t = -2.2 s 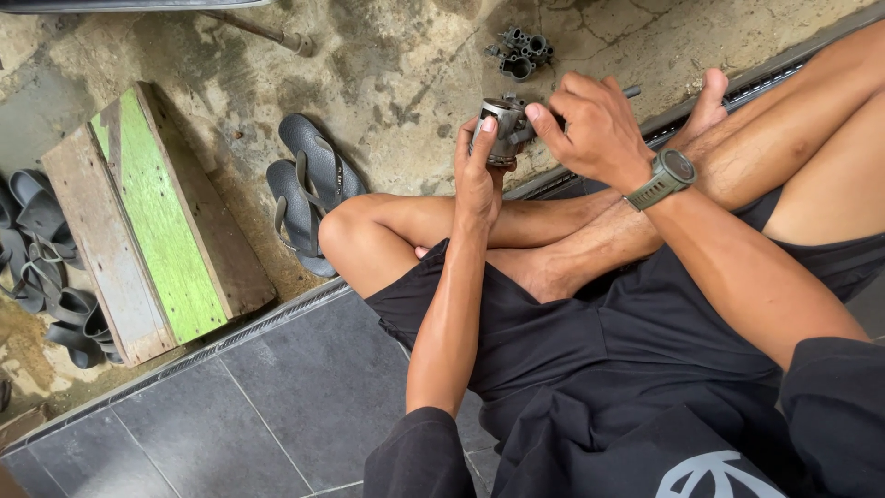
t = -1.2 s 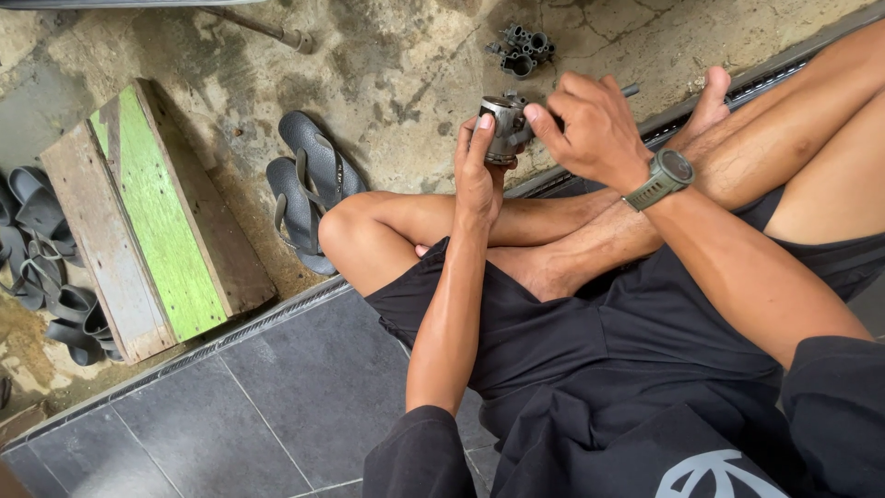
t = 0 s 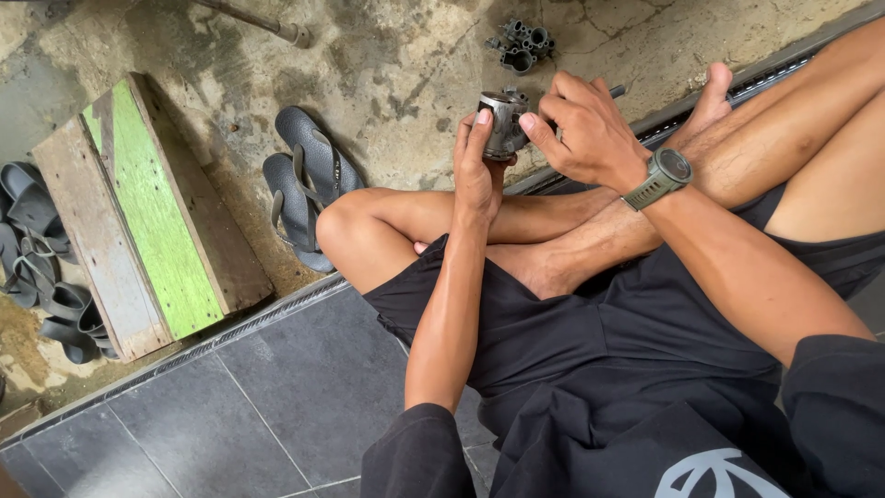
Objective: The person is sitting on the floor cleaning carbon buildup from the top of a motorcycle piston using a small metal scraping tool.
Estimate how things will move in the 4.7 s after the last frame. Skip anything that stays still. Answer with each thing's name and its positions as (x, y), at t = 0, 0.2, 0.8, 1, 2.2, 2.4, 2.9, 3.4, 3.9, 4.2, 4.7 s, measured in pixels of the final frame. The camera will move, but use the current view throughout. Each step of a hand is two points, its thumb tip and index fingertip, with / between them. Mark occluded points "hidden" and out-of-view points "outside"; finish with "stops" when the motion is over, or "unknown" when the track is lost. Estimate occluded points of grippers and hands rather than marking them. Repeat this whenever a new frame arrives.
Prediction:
silver metal piston: (501, 125) (499, 125) (499, 125) (498, 124) (498, 127) (498, 126) (497, 126) (497, 126) (499, 128) (498, 130) (504, 176)
thin dark scraping tool: (561, 119) (556, 125) (563, 118) (555, 125) (560, 122) (556, 128) (556, 125) (564, 117) (556, 132) (557, 129) (558, 178)
left hand: (482, 118)/(492, 114) (479, 118)/(491, 114) (479, 118)/(491, 115) (477, 118)/(490, 117) (475, 119)/(490, 117) (476, 119)/(490, 119) (474, 119)/(489, 117) (474, 117)/(489, 116) (474, 121)/(490, 120) (473, 123)/(488, 123) (481, 159)/(491, 168)
right hand: (526, 121)/(553, 137) (521, 128)/(547, 145) (520, 119)/(556, 133) (515, 130)/(550, 143) (518, 128)/(552, 139) (515, 133)/(550, 144) (516, 129)/(553, 144) (521, 117)/(558, 132) (513, 139)/(546, 147) (517, 134)/(557, 148) (519, 179)/(555, 192)

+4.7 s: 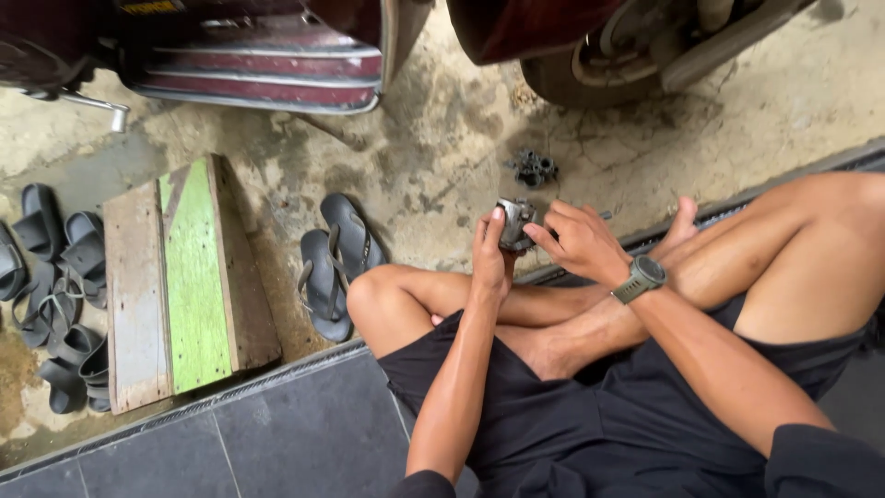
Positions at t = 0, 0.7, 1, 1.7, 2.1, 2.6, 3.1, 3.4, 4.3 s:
silver metal piston: (514, 224) (501, 232) (499, 230) (501, 220) (500, 213) stops
thin dark scraping tool: (564, 230) (549, 241) (552, 231) (560, 212) (562, 207) (552, 219) (561, 204) (560, 206) (557, 213)
left hand: (495, 208)/(503, 217) (480, 217)/(489, 228) (477, 217)/(487, 231) (478, 208)/(492, 220) (476, 202)/(491, 215) (473, 198)/(488, 210) stops
right hand: (529, 227)/(560, 242) (526, 251)/(532, 250) (527, 247)/(534, 241) (534, 222)/(540, 217) (533, 221)/(540, 213) (524, 238)/(532, 225) (534, 220)/(540, 208) (532, 225)/(539, 214) (527, 233)/(535, 221)

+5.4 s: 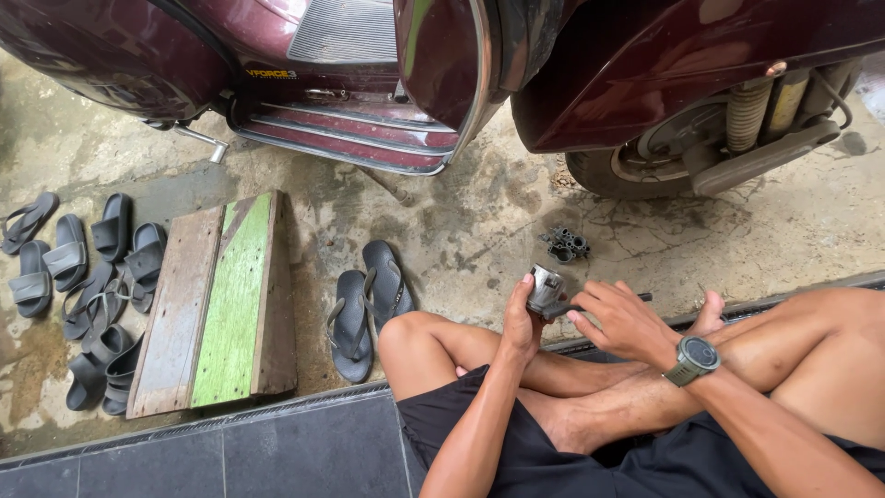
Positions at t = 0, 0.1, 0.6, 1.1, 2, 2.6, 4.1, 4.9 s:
thin dark scraping tool: (597, 304) (602, 298) (607, 293) (596, 299) (610, 289) stops
right hand: (569, 316)/(577, 309) (574, 310)/(579, 301) (580, 299)/(585, 296) (569, 313)/(576, 303) (579, 293)/(583, 288) stops

